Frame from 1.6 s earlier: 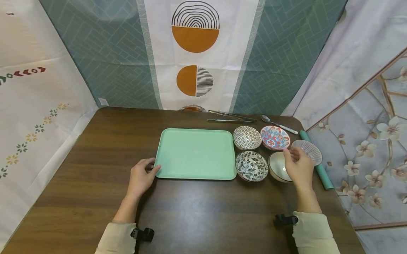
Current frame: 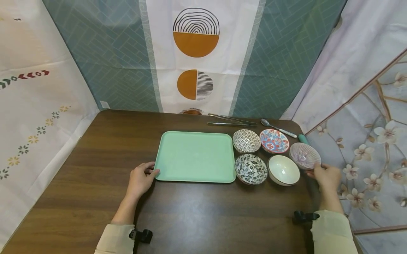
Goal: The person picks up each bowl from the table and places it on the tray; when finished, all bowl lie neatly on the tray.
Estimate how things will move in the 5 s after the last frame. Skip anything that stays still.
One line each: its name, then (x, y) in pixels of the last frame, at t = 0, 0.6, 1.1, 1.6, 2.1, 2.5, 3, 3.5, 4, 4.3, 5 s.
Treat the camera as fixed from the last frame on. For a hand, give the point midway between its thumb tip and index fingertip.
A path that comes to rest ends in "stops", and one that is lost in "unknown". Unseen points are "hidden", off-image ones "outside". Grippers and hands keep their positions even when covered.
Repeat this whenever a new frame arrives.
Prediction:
purple striped bowl: (305, 156) (292, 139) (261, 135) (243, 133) (225, 131) (211, 131) (196, 135) (184, 136) (171, 133) (168, 132) (168, 132)
right hand: (318, 165) (305, 145) (273, 137) (255, 134) (236, 132) (221, 132) (206, 135) (193, 136) (180, 136) (180, 136) (204, 139)

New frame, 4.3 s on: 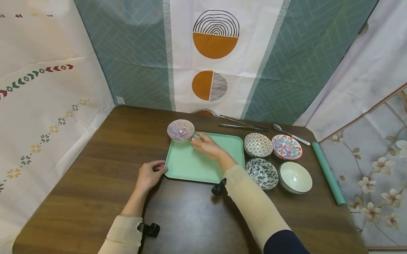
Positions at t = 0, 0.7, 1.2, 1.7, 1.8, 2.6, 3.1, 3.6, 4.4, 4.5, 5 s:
white bowl with brown rim: (296, 178) (296, 178) (296, 178) (296, 178) (296, 178) (296, 178) (296, 178) (297, 177) (280, 155) (270, 153) (230, 152)
right hand: (192, 136) (217, 140) (237, 143) (257, 146) (261, 147) (295, 154) (303, 164) (306, 173) (290, 151) (279, 149) (239, 148)

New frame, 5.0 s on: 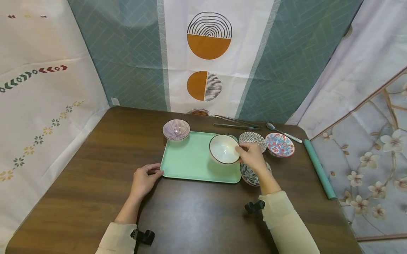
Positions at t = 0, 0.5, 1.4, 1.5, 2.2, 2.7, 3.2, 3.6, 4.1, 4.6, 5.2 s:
white bowl with brown rim: (225, 150) (205, 155) (178, 155) (175, 155) stops
red and blue floral bowl: (280, 145) (280, 145) (280, 145) (280, 145) (280, 145) (280, 145) (280, 145) (280, 145) (279, 144) (283, 146) (273, 135)
right hand: (234, 147) (214, 152) (187, 152) (185, 152) (201, 152) (231, 145) (264, 142) (289, 143) (291, 150) (295, 153) (286, 138)

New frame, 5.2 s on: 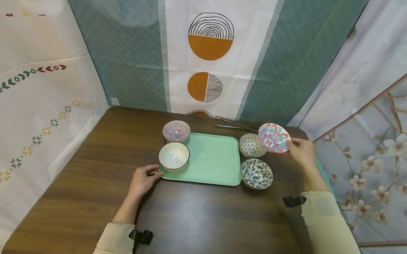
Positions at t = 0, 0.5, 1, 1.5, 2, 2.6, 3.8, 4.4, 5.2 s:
red and blue floral bowl: (275, 138) (234, 138) (214, 142) (204, 146) stops
geometric lattice patterned bowl: (252, 145) (252, 145) (252, 145) (252, 145) (252, 145) (252, 145) (253, 145) (255, 143) (237, 136)
right hand: (288, 140) (245, 138) (224, 140) (214, 145) (214, 143) (239, 131) (264, 143) (265, 144) (247, 136)

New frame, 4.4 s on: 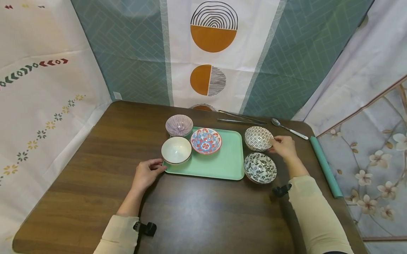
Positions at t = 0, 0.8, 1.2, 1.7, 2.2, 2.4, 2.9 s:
geometric lattice patterned bowl: (259, 138) (241, 131) (235, 133) stops
right hand: (269, 139) (251, 131) (245, 135) (259, 133) (263, 149) (264, 154) (267, 167)

